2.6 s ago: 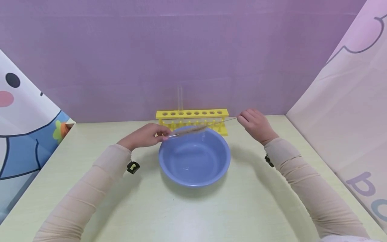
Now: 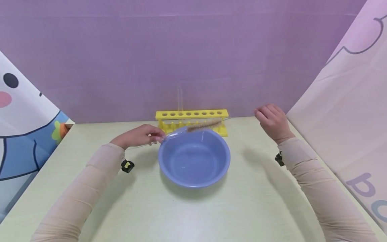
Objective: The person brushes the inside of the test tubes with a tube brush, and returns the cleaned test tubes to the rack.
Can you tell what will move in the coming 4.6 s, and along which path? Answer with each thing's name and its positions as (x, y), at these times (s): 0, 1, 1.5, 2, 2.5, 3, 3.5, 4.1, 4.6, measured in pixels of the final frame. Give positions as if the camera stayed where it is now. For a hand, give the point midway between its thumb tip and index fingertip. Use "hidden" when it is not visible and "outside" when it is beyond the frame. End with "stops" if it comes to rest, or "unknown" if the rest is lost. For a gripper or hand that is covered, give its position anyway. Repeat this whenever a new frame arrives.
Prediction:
wire-handled tube brush: (221, 122) (221, 121) (219, 122) (218, 122) (213, 123) (210, 123) (207, 125) (203, 126) hidden
right hand: (259, 110) (256, 109) (254, 110) (253, 111) (247, 112) (245, 113) (240, 115) (234, 119) unknown

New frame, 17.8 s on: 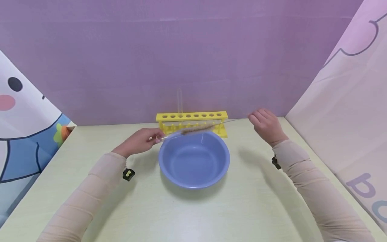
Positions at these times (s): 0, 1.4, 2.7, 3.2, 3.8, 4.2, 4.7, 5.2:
wire-handled tube brush: (216, 125) (221, 123) (219, 124) (217, 125) (215, 125) (212, 125) (207, 128) (202, 130)
right hand: (252, 115) (257, 114) (255, 114) (253, 115) (252, 115) (247, 115) (241, 116) (237, 118)

